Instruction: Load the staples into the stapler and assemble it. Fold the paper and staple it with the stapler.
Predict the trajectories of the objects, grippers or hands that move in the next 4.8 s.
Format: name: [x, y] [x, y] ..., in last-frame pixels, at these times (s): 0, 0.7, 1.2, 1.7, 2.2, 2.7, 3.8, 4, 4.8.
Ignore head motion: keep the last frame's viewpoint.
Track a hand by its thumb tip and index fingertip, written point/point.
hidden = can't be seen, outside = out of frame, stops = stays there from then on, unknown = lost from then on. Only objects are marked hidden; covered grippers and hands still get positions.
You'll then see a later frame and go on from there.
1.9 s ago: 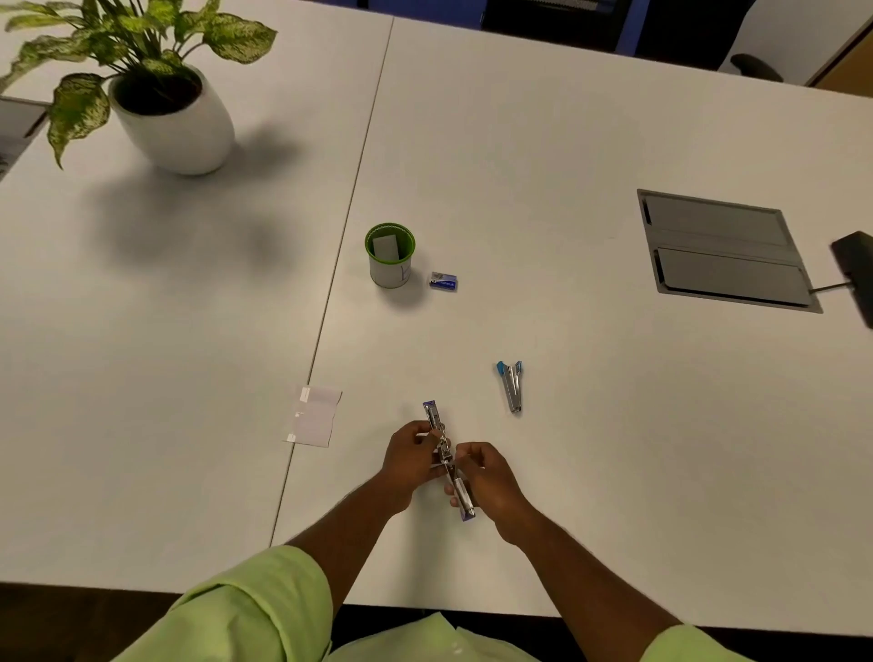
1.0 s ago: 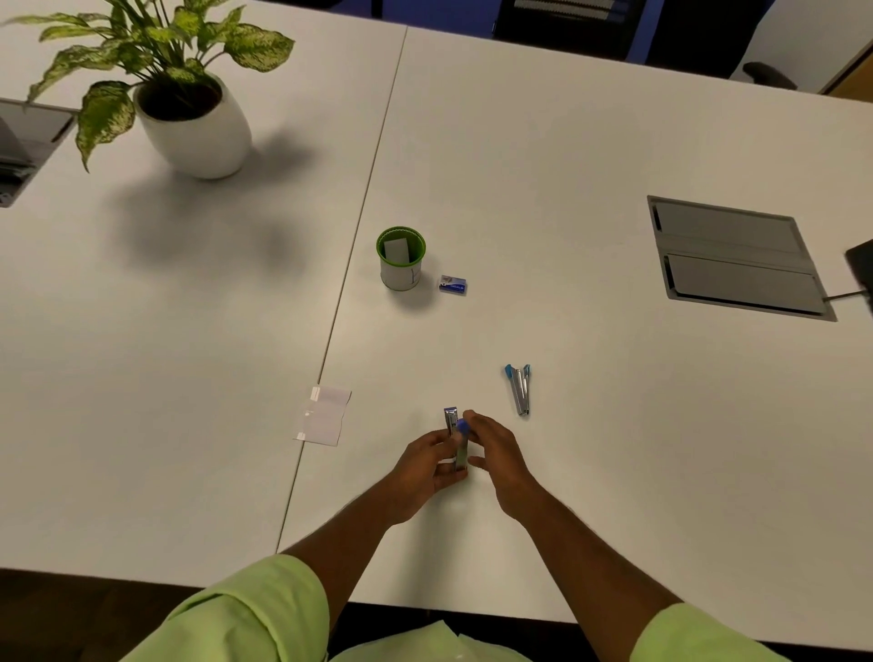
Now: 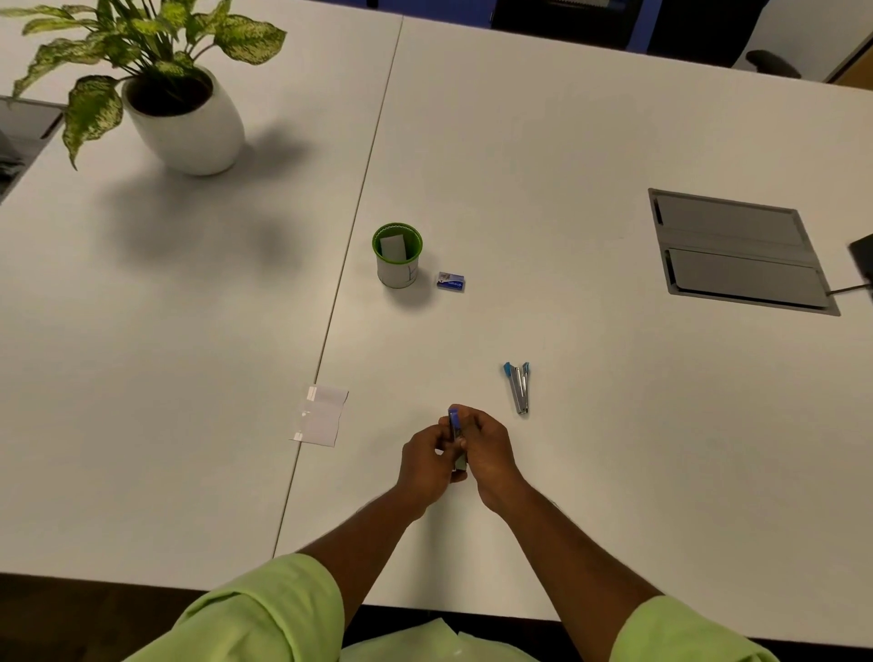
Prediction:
metal stapler with dark blue tip: [457, 437] [479, 426] [496, 428] [499, 441] stops
small white paper: [322, 415] [322, 415] [319, 414] [319, 409] [327, 407] [345, 422] [450, 426] [467, 431] [477, 434]
left hand: [455, 442]/[458, 431] [406, 434]/[411, 421] [306, 438]/[288, 407] [326, 436]/[298, 405] [322, 438]/[325, 380] [335, 435]/[343, 407] [427, 409]/[431, 416] [445, 423]/[443, 422] [449, 418]/[451, 428]
right hand: [462, 413]/[449, 409] [471, 433]/[483, 413] [490, 431]/[506, 423] [448, 430]/[448, 419] [420, 447]/[416, 441] [397, 442]/[403, 431] [469, 439]/[454, 420] [482, 440]/[466, 423] [477, 428]/[481, 411]

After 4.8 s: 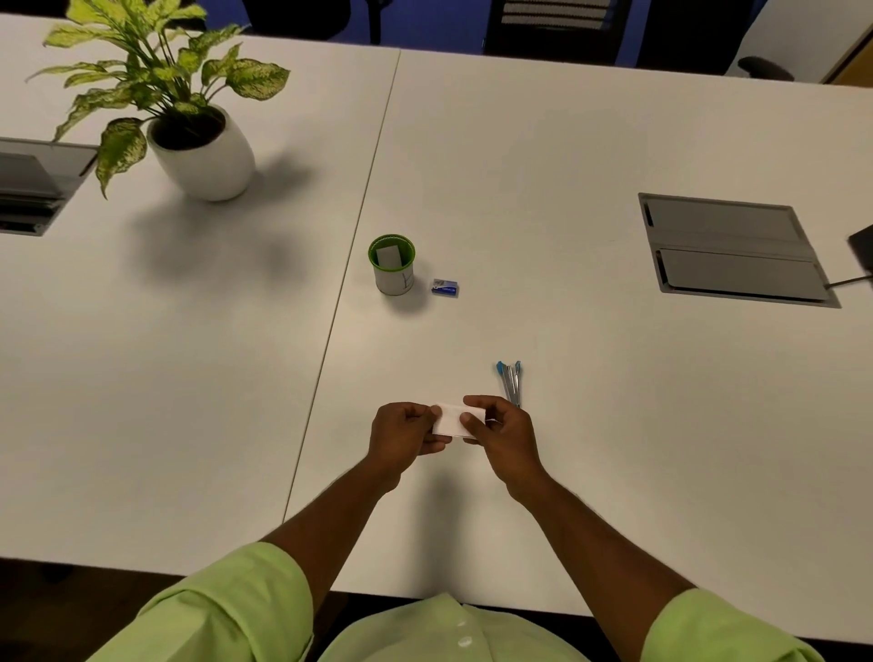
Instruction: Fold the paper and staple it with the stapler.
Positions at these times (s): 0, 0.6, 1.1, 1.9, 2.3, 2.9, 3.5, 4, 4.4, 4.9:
small white paper: [458, 420] [448, 411] [450, 407] [444, 415] [438, 420] [432, 421] [427, 385] [422, 387] [421, 398] [423, 400]
left hand: [436, 408]/[439, 419] [426, 403]/[428, 409] [428, 399]/[430, 407] [428, 412]/[424, 413] [434, 417]/[429, 419] [416, 404]/[420, 405] [406, 364]/[407, 365] [409, 377]/[411, 384] [416, 401]/[413, 405] [416, 402]/[408, 401]
right hand: [463, 418]/[466, 401] [452, 410]/[455, 392] [453, 407]/[458, 389] [446, 407]/[450, 393] [441, 402]/[436, 407] [434, 408]/[434, 405] [443, 372]/[444, 372] [441, 387]/[439, 388] [464, 406]/[461, 404] [481, 439]/[497, 415]

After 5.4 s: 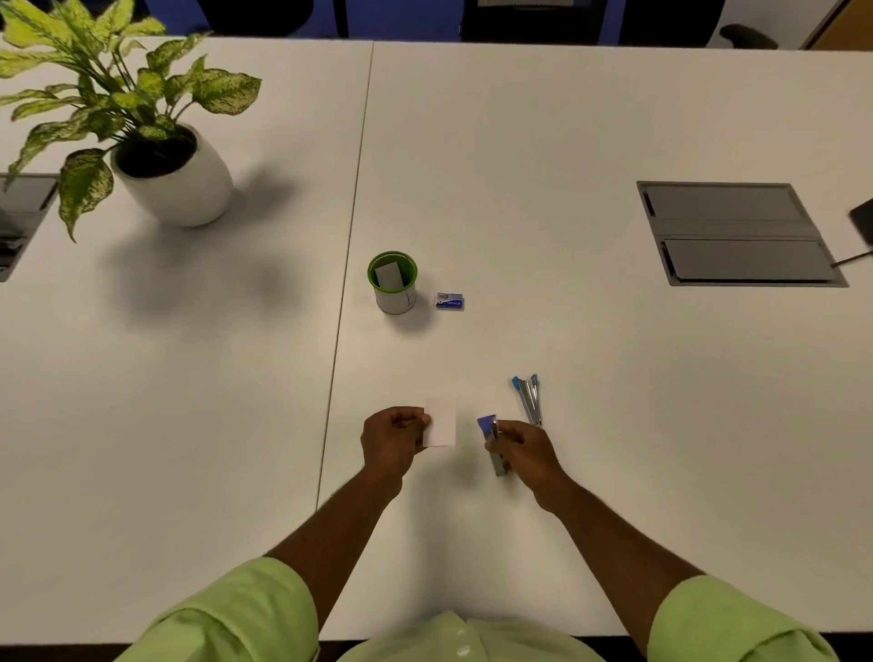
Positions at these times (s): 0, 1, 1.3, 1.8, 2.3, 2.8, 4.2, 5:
metal stapler with dark blue tip: [492, 444] [476, 444] [474, 445] [477, 436] [494, 413] [500, 396] [505, 408] [505, 408]
small white paper: [439, 422] [462, 436] [463, 440] [454, 432] [446, 427] [439, 400] [433, 328] [392, 271]
left hand: [427, 422]/[423, 417] [447, 435]/[446, 432] [448, 440]/[446, 436] [438, 433]/[438, 431] [437, 430]/[430, 419] [428, 402]/[425, 394] [402, 354]/[399, 348] [391, 360]/[375, 332]
right hand: [488, 445]/[488, 431] [457, 437]/[462, 445] [455, 441]/[463, 447] [475, 419]/[466, 443] [493, 425]/[491, 422] [494, 412]/[504, 402] [450, 336]/[451, 331] [408, 250]/[402, 251]

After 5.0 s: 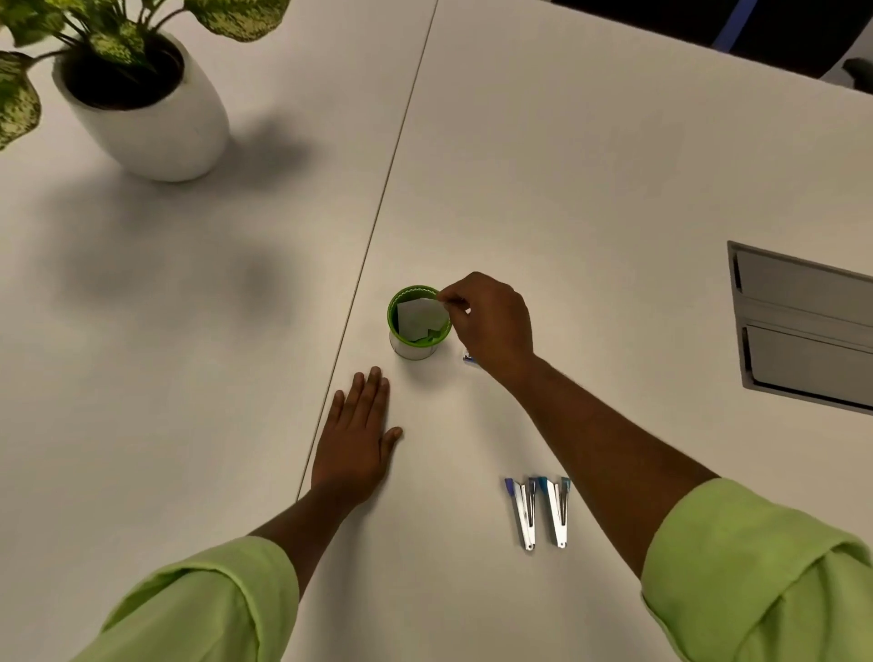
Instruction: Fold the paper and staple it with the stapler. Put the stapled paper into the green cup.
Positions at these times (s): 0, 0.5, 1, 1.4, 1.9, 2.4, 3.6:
metal stapler with dark blue tip: [524, 510] [524, 510] [524, 510] [524, 510] [524, 510] [520, 494] [446, 448]
metal stapler with teal tip: [555, 508] [555, 508] [555, 508] [555, 508] [557, 504] [554, 496] [484, 460]
left hand: [395, 425]/[381, 381] [394, 425]/[381, 381] [397, 429]/[380, 384] [411, 475]/[393, 430] [522, 524]/[497, 509] [538, 509]/[510, 496] [463, 455]/[432, 443]
right hand: [449, 300]/[440, 298] [423, 304]/[410, 302] [454, 318]/[449, 315] [522, 433]/[518, 429] [547, 522]/[576, 501] [545, 510]/[564, 506] [468, 474]/[493, 467]

